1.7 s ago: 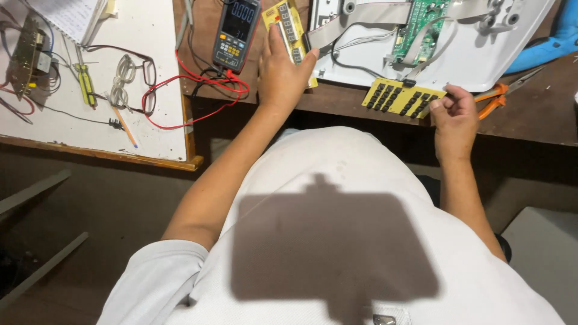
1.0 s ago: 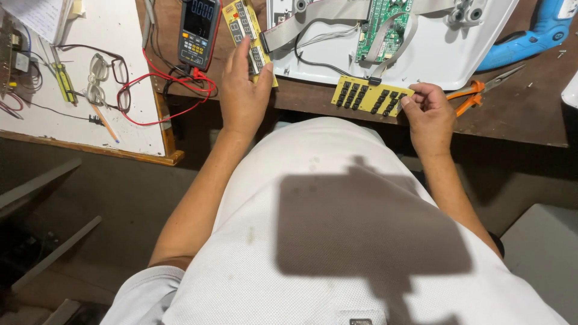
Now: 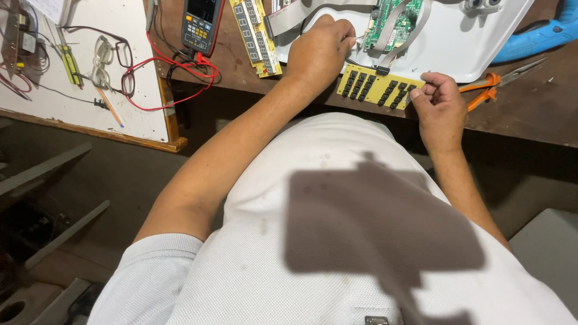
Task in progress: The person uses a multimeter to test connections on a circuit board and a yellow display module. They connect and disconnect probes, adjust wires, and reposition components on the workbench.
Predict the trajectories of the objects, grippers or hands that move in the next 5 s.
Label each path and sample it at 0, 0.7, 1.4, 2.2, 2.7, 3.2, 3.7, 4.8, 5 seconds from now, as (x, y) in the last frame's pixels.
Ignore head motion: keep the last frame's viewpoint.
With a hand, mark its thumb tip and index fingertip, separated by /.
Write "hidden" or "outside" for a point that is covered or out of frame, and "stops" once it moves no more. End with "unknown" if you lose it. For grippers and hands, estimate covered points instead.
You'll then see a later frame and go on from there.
left hand: (351, 39)/(349, 45) (360, 22)/(348, 40) (363, 26)/(348, 44) (355, 30)/(349, 41) (351, 34)/(356, 37) (371, 29)/(349, 36) (272, 92)/(277, 91) (256, 88)/(218, 52) (256, 88)/(218, 53)

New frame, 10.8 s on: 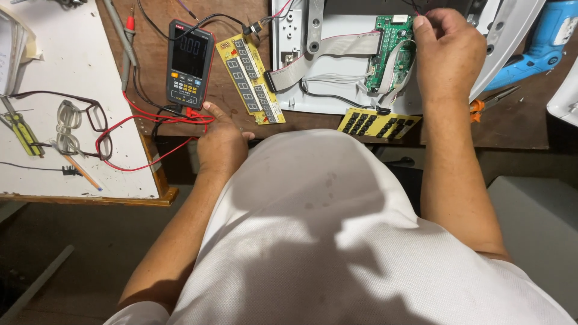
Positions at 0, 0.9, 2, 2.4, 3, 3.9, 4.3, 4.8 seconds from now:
green circuit board: (392, 54) (404, 62) (389, 71) (371, 17) (367, 21) (374, 70) (384, 71) (385, 59)
red and black wires with white plug: (419, 11) (422, 18) hidden hidden hidden hidden hidden (405, 17)
left hand: (251, 133)/(206, 103) (390, 31)/(401, 26) (411, 11)/(412, 27) (405, 19)/(402, 22) (395, 27)/(391, 27) (385, 15)/(385, 32) (385, 29)/(401, 20) (328, 102)/(333, 93)
right hand: (420, 19)/(424, 21) (426, 25)/(425, 15) (437, 40)/(441, 45) (432, 35)/(427, 43) (425, 36)/(420, 46) (422, 47)/(413, 48) (412, 36)/(417, 19) (411, 8)/(411, 21)

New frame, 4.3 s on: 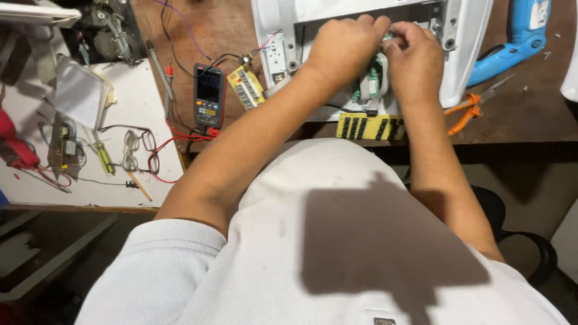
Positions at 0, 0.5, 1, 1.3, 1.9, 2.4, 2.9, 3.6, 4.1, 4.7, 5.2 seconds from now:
green circuit board: (372, 77) (368, 65) (368, 65) (368, 65) (368, 65) (368, 65) (368, 65) (374, 68) (380, 63) stops
pair of multimeter probes: (165, 81) (165, 81) (165, 81) (165, 81) (165, 81) (156, 78) (296, 122) (365, 94) (365, 83) stops
red and black wires with white plug: hidden (381, 28) (382, 29) (382, 29) (370, 42) hidden hidden (382, 31) (381, 25) hidden hidden
left hand: (364, 41)/(374, 32) (315, 106)/(321, 99) (287, 120)/(293, 114) (271, 132)/(275, 125) (179, 158)/(186, 156) (165, 88)/(161, 88) (292, 149)/(281, 136) (382, 37)/(377, 47) (379, 20)/(383, 35) (380, 24)/(382, 38) (378, 25)/(382, 38)
right hand: (390, 43)/(392, 28) (384, 21)/(388, 31) (387, 24)/(386, 36) (395, 15)/(390, 40) (367, 81)/(365, 74) (244, 160)/(250, 150) (286, 141)/(285, 130) (362, 100)/(349, 105) (362, 92)/(351, 101) (365, 87)/(353, 95) (363, 87)/(351, 95)

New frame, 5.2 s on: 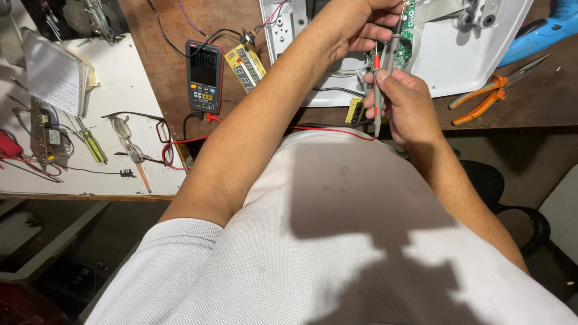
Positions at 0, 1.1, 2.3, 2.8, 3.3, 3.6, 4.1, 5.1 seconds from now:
green circuit board: (402, 38) (400, 38) (392, 20) (392, 21) (391, 20) (389, 20) (406, 20) (399, 25)
pair of multimeter probes: (384, 61) (382, 62) (397, 49) (395, 51) (395, 48) (393, 49) (406, 49) (399, 54)
left hand: outside/(403, 10) (401, 3)/(396, 14) (391, 39)/(398, 2) (393, 40)/(400, 3) (392, 40)/(403, 4) (392, 41)/outside (395, 40)/outside (390, 46)/outside
right hand: (380, 71)/(365, 79) (364, 76)/(367, 66) (391, 54)/(387, 65) (390, 55)/(386, 71) (390, 53)/(386, 70) (391, 52)/(384, 69) (405, 51)/(399, 63) (393, 57)/(384, 65)

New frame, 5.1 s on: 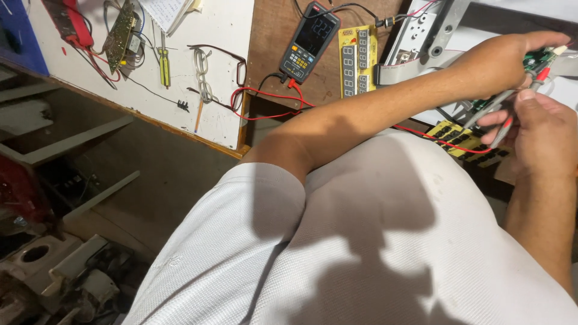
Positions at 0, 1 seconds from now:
green circuit board: (536, 63) (545, 77)
pair of multimeter probes: (522, 92) (489, 103)
left hand: (515, 81)/(569, 42) (508, 98)/(493, 97)
right hand: (522, 93)/(503, 97) (479, 120)/(466, 106)

